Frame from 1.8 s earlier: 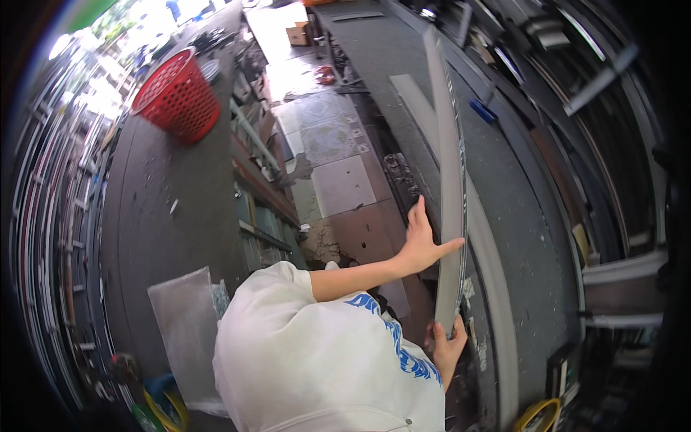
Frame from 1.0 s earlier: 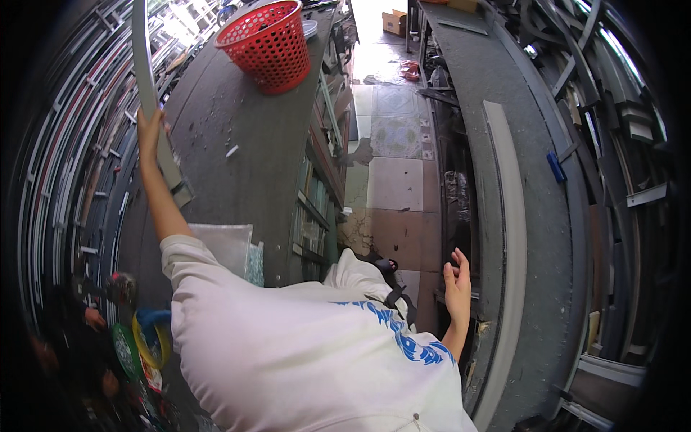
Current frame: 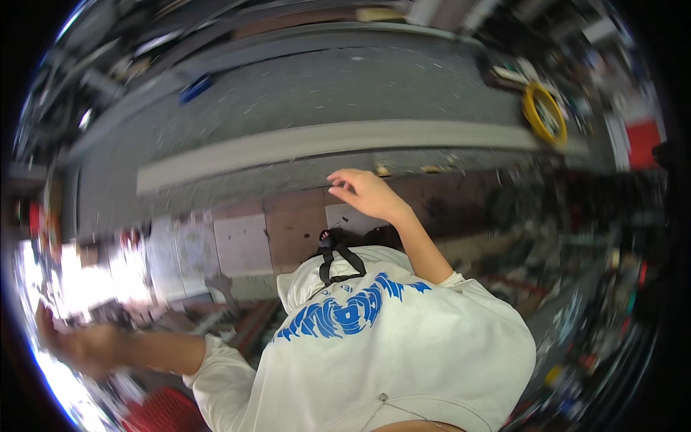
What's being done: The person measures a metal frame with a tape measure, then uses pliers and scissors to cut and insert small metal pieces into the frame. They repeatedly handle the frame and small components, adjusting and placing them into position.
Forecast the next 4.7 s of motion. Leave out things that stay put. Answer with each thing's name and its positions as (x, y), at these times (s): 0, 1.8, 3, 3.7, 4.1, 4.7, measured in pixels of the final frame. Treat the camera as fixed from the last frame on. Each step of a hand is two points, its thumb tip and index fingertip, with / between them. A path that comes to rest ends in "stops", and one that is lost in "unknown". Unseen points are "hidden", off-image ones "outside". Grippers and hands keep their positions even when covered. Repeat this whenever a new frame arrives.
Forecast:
long gray frame strip with shiny edge: (399, 133) (399, 133) (546, 134) (530, 144) stops
yellow basket of small parts: (545, 113) (395, 65) (466, 70) stops
left hand: (62, 262)/(48, 227) (363, 101)/(350, 103) (557, 139)/(555, 130) (549, 139)/(546, 131) stops
right hand: (337, 191)/(337, 178) (551, 106)/(552, 99) (564, 138)/(561, 131) (555, 115)/(552, 108) stops

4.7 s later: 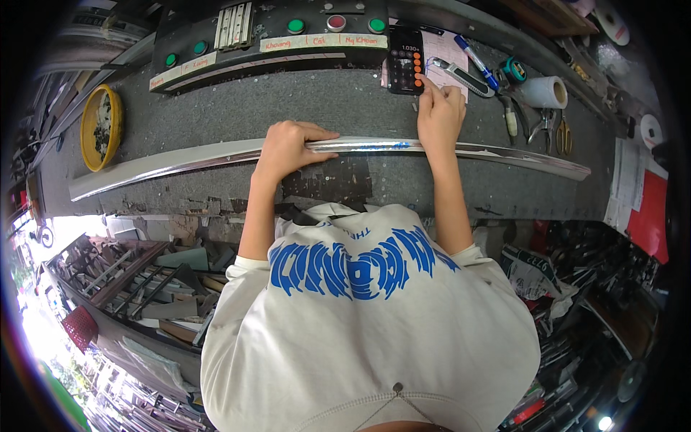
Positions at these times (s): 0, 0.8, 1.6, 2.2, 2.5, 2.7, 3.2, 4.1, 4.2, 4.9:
long gray frame strip with shiny edge: (345, 145) (344, 142) (343, 143) (345, 143) (346, 142) (346, 142) (344, 143) (338, 156) (383, 164) (383, 164)
right hand: (424, 93)/(423, 79) (414, 91)/(411, 78) (416, 79)/(413, 69) (419, 87)/(418, 76) (413, 91)/(410, 79) (412, 94)/(408, 82) (430, 94)/(429, 81) (501, 298)/(492, 302) (509, 351)/(492, 358) (605, 341)/(589, 361)

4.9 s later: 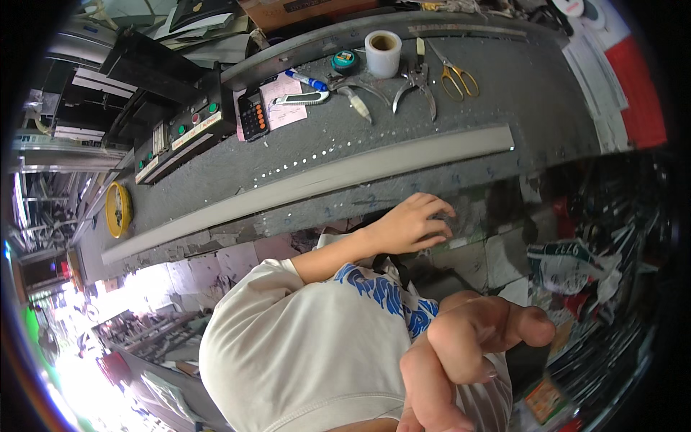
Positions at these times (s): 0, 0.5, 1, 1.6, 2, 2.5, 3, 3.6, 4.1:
thin gray cord: hidden hidden (606, 30) (535, 30) (576, 77) (577, 113) (512, 139) (500, 180) (569, 158)
left hand: (441, 240)/(445, 234) (494, 144)/(496, 138) (534, 142)/(530, 138) (545, 114)/(540, 115) (558, 111)/(549, 86) (554, 123)/(546, 136) (386, 150)/(395, 160) (245, 220)/(269, 223) (451, 122)/(439, 125)
right hand: (548, 318)/(477, 379) (628, 116)/(629, 140) (646, 105)/(639, 93) (536, 24)/(545, 25) (576, 65)/(572, 75) (586, 94)/(585, 109) (590, 103)/(591, 107) (606, 124)/(601, 121) (648, 164)/(640, 172)

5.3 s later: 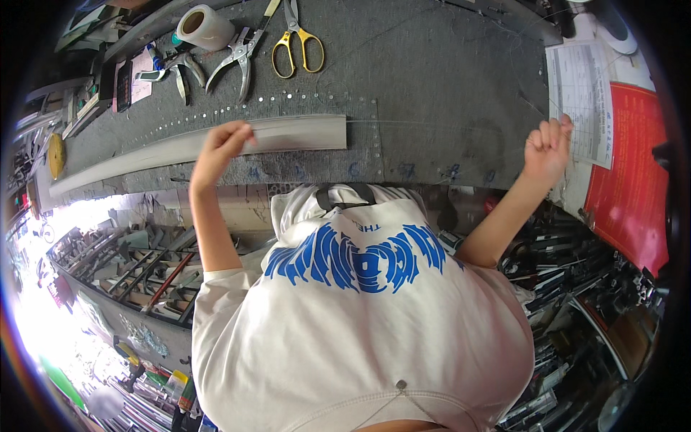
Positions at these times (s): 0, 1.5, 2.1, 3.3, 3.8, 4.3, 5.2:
thin gray cord: (399, 123) (395, 120) (344, 108) (275, 106) (301, 97) (287, 105) (265, 108)
left hand: (248, 129)/(252, 144) (291, 124)/(291, 130) (320, 96)/(317, 95) (250, 97)/(261, 85) (277, 88)/(297, 80) (259, 101)/(279, 91) (265, 113)/(262, 98)
right hand: (570, 126)/(565, 123) (525, 136)/(511, 131) (391, 170)/(381, 189) (428, 181)/(428, 176) (424, 189)/(418, 195) (481, 96)/(467, 91) (333, 144)/(333, 139)

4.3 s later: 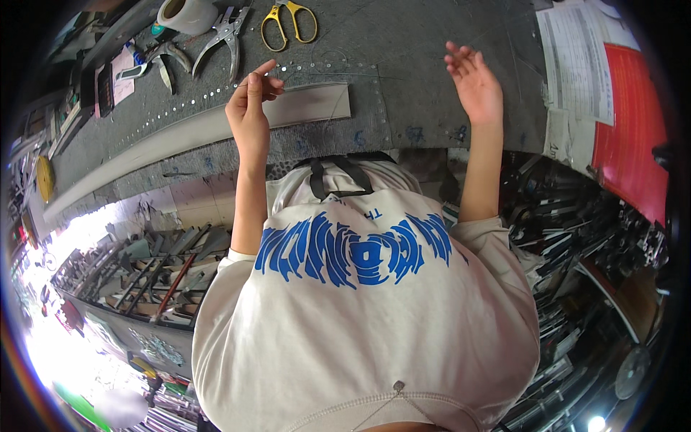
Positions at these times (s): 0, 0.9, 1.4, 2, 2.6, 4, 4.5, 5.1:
thin gray cord: (283, 76) (259, 81) (325, 64) (311, 66) (330, 61) (240, 200) (291, 190) (359, 154)
tiny gray cord fitting: hidden (329, 113) (336, 74) (342, 60) (335, 63) hidden hidden hidden
left hand: (253, 74)/(272, 64) (260, 85)/(256, 71) (327, 72)/(337, 66) (310, 75)/(313, 72) (328, 68)/(335, 66) (138, 203)/(140, 200) (130, 185)/(133, 184) (122, 185)/(126, 189)
right hand: (483, 56)/(468, 52) (336, 113)/(336, 107) (340, 82)/(344, 80) (342, 61)/(351, 57) (344, 77)/(350, 69) (433, 182)/(434, 187) (473, 197)/(469, 197) (552, 160)/(548, 162)

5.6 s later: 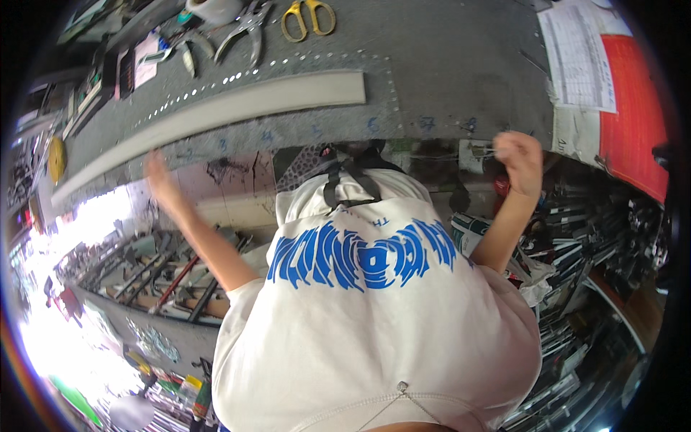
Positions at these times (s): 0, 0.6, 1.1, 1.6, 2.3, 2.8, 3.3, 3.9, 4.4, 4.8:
thin gray cord: (491, 146) (288, 105) (248, 125) (246, 153) (310, 176) (355, 140) (449, 154) (302, 107) (235, 147) (244, 156)
left hand: (167, 166)/(161, 162) (209, 133)/(208, 172) (153, 154)/(160, 176) (146, 158)/(151, 172) (137, 165)/(142, 176) (137, 166)/(141, 176) (223, 145)/(208, 129) (213, 131)/(227, 153) (151, 179)/(161, 195) (143, 160)/(153, 175)
right hand: (502, 149)/(497, 149) (406, 80)/(406, 82) (404, 83)/(399, 82) (419, 141)/(420, 147) (469, 200)/(468, 202) (563, 159)/(559, 157) (473, 147)/(470, 151) (407, 96)/(402, 99) (372, 95)/(376, 93) (384, 154)/(387, 158)

